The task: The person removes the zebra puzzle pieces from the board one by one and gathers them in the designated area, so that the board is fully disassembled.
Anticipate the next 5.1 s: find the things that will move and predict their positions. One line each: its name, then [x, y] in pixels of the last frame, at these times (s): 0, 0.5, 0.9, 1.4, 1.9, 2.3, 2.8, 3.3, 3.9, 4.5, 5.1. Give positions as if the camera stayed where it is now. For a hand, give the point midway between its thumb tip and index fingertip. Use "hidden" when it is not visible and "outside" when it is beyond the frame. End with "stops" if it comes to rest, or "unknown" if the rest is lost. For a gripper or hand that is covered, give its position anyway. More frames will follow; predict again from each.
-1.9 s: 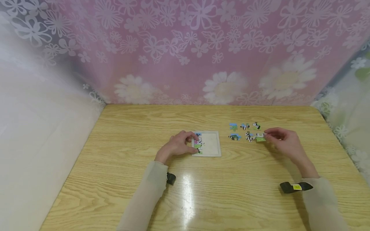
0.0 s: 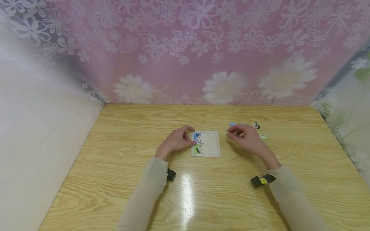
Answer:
blue sky puzzle piece with zebra ears: [197, 137] [197, 137] [197, 137] [197, 137] [197, 136] [197, 137] [197, 136] [197, 136] [198, 136] [204, 136] [223, 140]
right hand: [231, 134] [214, 136] [207, 137] [205, 139] [204, 139] [204, 139] [204, 139] [204, 139] [205, 138] [211, 137] [230, 141]

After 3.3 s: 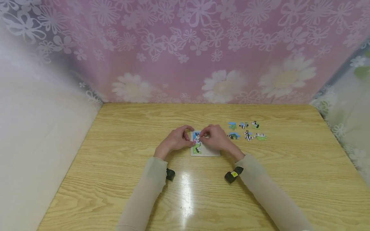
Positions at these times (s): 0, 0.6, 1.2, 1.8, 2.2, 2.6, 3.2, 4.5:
blue sky puzzle piece with zebra ears: [196, 135] [198, 135] [203, 135] [223, 139] [232, 144] [236, 147] [236, 147] hidden
right hand: [203, 138] [204, 137] [210, 136] [230, 140] [239, 145] [243, 148] [244, 147] [215, 140]

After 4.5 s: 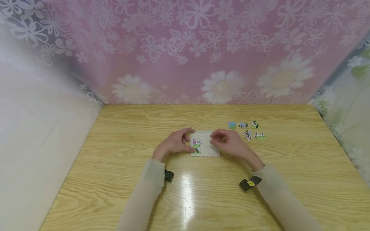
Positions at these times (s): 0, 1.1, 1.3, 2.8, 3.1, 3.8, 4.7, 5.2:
puzzle piece with pink zebra muzzle: [197, 142] [197, 142] [197, 141] [206, 137] [215, 138] [235, 144] [251, 146] [251, 147]
right hand: [214, 140] [204, 142] [204, 142] [214, 136] [223, 137] [242, 142] [258, 144] [258, 143]

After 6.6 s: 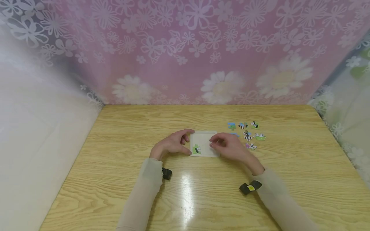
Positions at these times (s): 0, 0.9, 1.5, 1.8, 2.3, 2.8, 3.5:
green corner puzzle piece with zebra hoof: [197, 150] [196, 150] [197, 149] [198, 149] [205, 147] [214, 145] [239, 144]
right hand: [214, 144] [204, 149] [205, 148] [205, 148] [212, 144] [221, 143] [246, 141]

